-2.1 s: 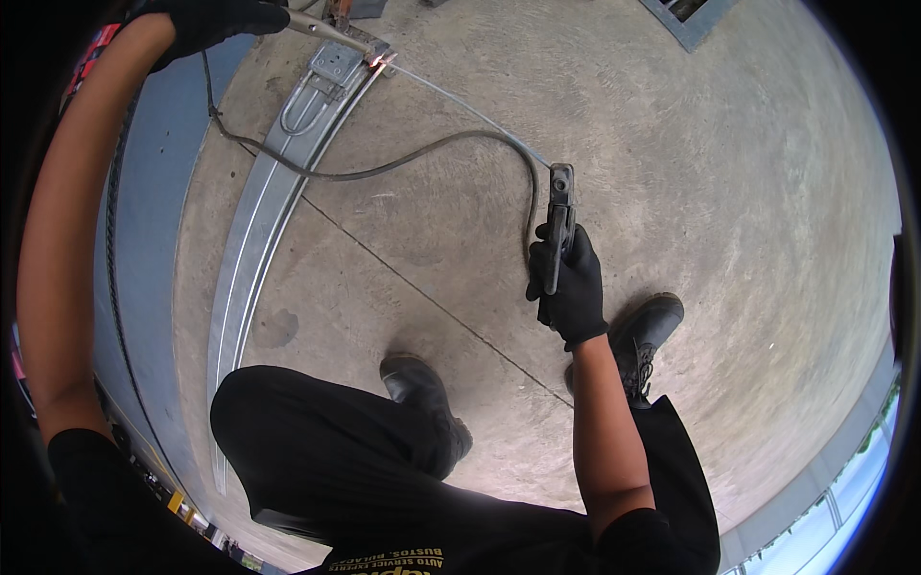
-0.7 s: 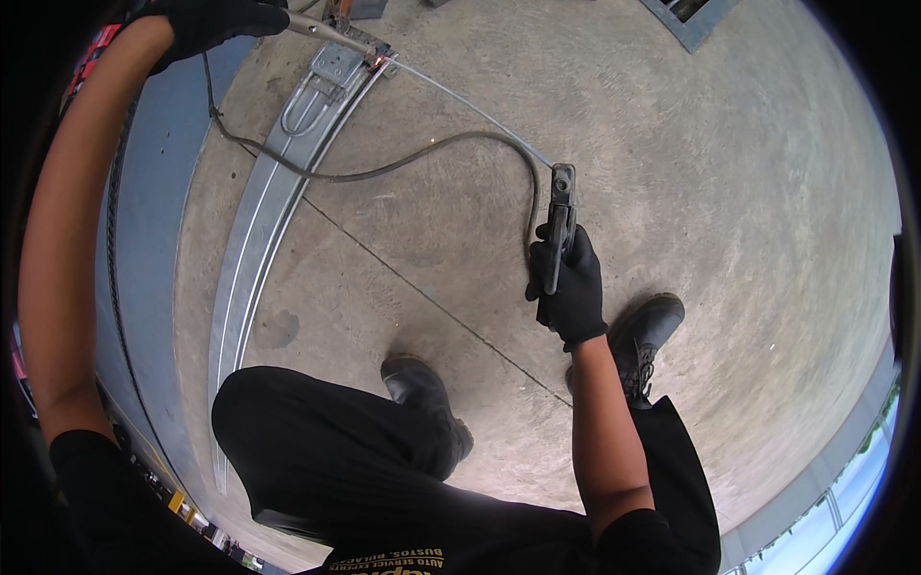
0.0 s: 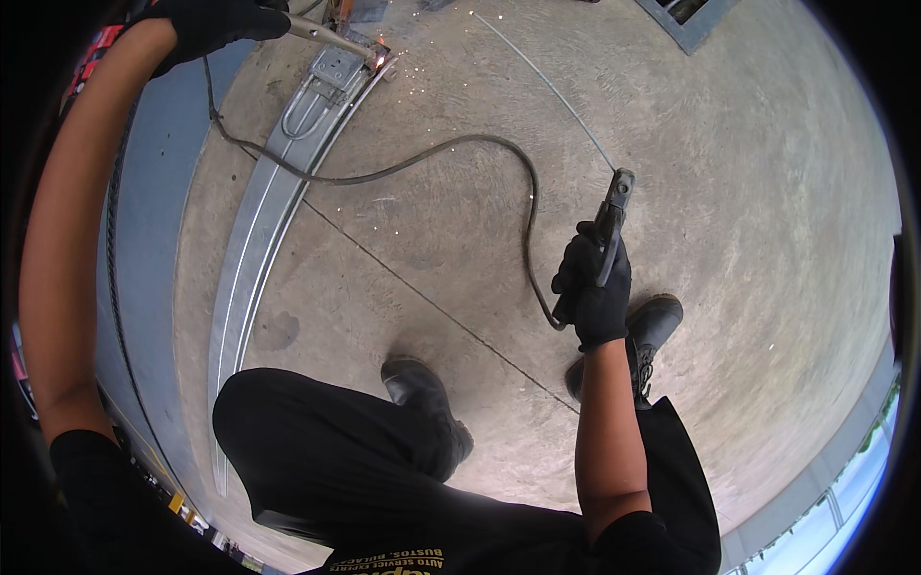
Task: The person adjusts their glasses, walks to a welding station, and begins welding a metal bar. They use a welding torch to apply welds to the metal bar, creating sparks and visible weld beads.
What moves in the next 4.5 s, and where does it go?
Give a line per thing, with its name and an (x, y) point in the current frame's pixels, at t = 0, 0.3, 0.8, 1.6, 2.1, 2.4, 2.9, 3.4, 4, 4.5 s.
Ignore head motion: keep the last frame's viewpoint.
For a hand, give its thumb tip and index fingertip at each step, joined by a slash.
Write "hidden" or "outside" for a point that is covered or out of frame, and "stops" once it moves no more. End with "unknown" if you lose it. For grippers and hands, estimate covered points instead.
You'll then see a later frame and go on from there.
black welding electrode holder with rod: (612, 226) (597, 223) (564, 220) (640, 233) (633, 222) (635, 220) (639, 216) (668, 210) (679, 208) (692, 215)
silver locking pliers: (325, 34) (325, 34) (323, 34) (329, 30) (334, 24) (337, 19) (339, 16) (324, 10) (310, 10) (312, 11)
left hand: (284, 26)/(266, 11) (278, 24)/(260, 10) (284, 24)/(266, 10) (286, 20)/(263, 12) (294, 11)/(258, 8) (293, 11)/(266, 2) (302, 4)/outside outside (233, 14)/outside outside
right hand: (578, 239)/(578, 228) (568, 240)/(572, 229) (542, 240)/(545, 227) (617, 239)/(611, 226) (607, 235)/(602, 224) (610, 233)/(604, 222) (611, 229)/(609, 218) (653, 199)/(647, 203) (669, 193)/(654, 202) (688, 193)/(675, 211)

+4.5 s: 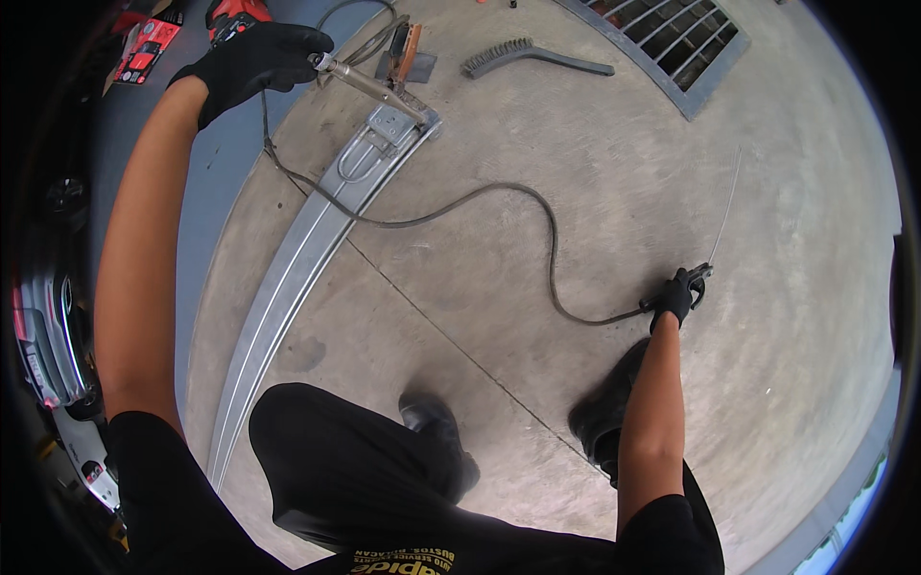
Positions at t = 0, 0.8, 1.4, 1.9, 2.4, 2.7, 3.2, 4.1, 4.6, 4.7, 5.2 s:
silver locking pliers: (366, 83) (374, 85) (371, 66) (368, 58) (367, 75) (415, 73) (498, 337) (771, 507) (744, 562) (739, 562) (754, 522)
left hand: (310, 60)/(324, 50) (330, 61)/(342, 52) (345, 59)/(346, 58) (346, 53)/(341, 52) (318, 53)/(322, 59) (288, 16)/outside (496, 225)/(492, 221) (328, 406)/(334, 409) (331, 403)/(339, 406) (336, 393)/(344, 398) (367, 351)/(362, 366)
right hand: (680, 266)/(668, 283) (669, 289)/(678, 310) (365, 89)/(382, 69) (360, 79)/(376, 63) (369, 91)/(381, 72) (424, 48)/(431, 44) (562, 346)/(551, 322) (772, 515)/(775, 508) outside (736, 571)/(739, 568) (749, 547)/(751, 547)

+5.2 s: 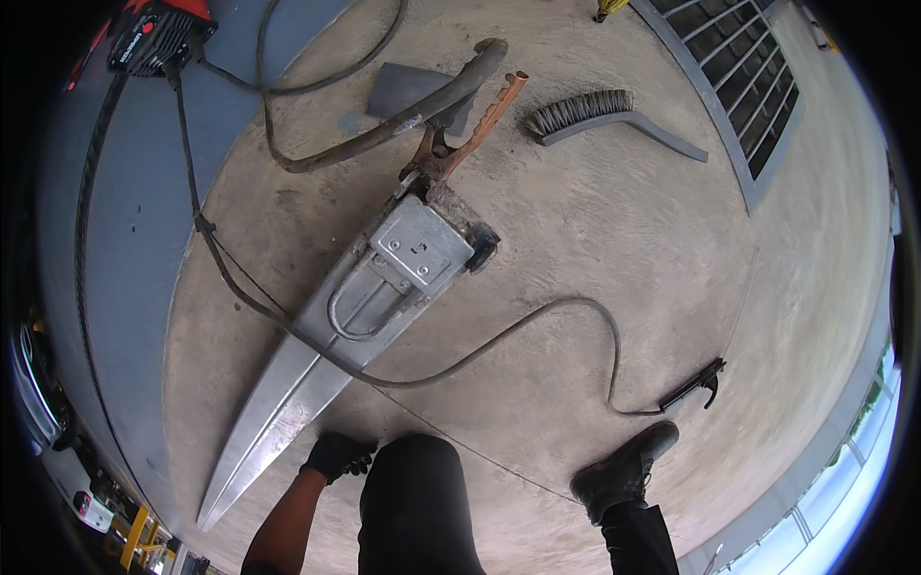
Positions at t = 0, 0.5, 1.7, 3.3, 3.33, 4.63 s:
black welding electrode holder with rod: (694, 385) (694, 385) (694, 385) (705, 391) (704, 393) (574, 408)
silver locking pliers: (718, 560) (736, 533) (174, 341) (217, 332) stops
left hand: (372, 444)/(369, 458) (369, 441)/(367, 453) (200, 359)/(158, 331) (349, 423)/(339, 428) (348, 421)/(337, 427) (344, 405)/(336, 410)
right hand: (712, 568)/(714, 567) (741, 543)/(740, 543) (533, 440)/(520, 426) (689, 406)/(692, 389) (683, 415)/(687, 395) (572, 444)/(564, 434)

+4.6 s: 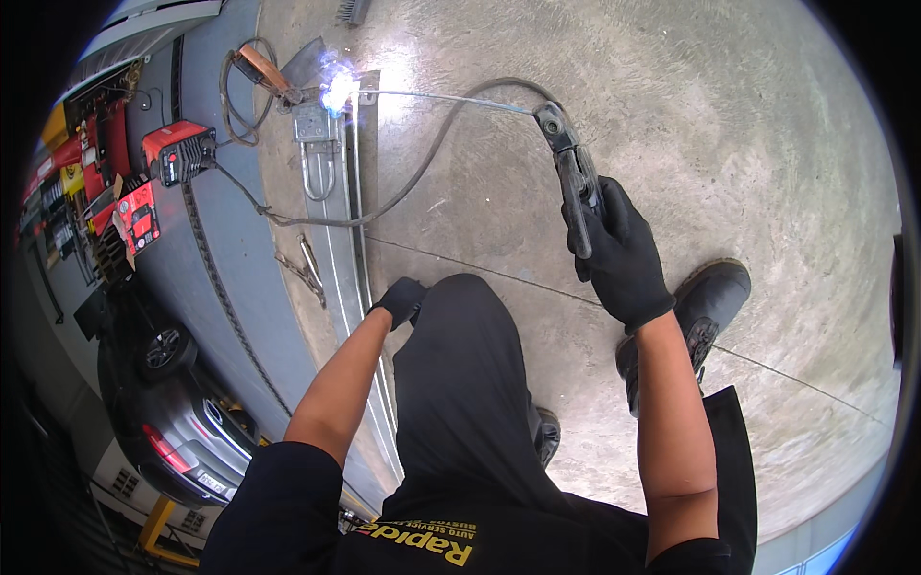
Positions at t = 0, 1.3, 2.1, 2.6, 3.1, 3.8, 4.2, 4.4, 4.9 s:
black welding electrode holder with rod: (571, 170) (570, 176) (570, 176) (564, 176) (593, 167) (565, 175) (561, 177) (598, 165) (777, 161)
left hand: (431, 297)/(429, 306) (430, 300)/(430, 309) (434, 297)/(429, 309) (435, 297)/(430, 309) (436, 297)/(430, 311) (437, 297)/(431, 309) (439, 294)/(433, 309) (439, 295)/(432, 310) (457, 296)/(447, 317)
right hand: (573, 205)/(571, 203) (573, 212)/(571, 203) (574, 211)/(566, 199) (569, 212)/(564, 198) (589, 203)/(578, 189) (575, 211)/(566, 199) (571, 210)/(563, 196) (601, 202)/(590, 183) (779, 154)/(772, 138)

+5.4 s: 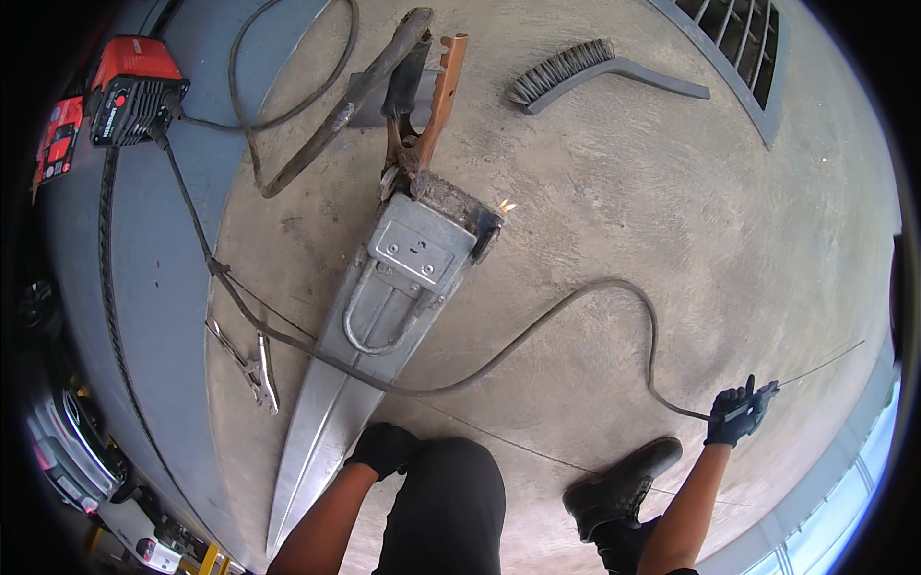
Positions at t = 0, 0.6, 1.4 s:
black welding electrode holder with rod: (747, 404) (747, 430) hidden
left hand: (426, 446)/(406, 461) (420, 437)/(409, 452) (448, 417)/(432, 411)
right hand: (763, 391)/(750, 373) (763, 420)/(753, 398) unknown

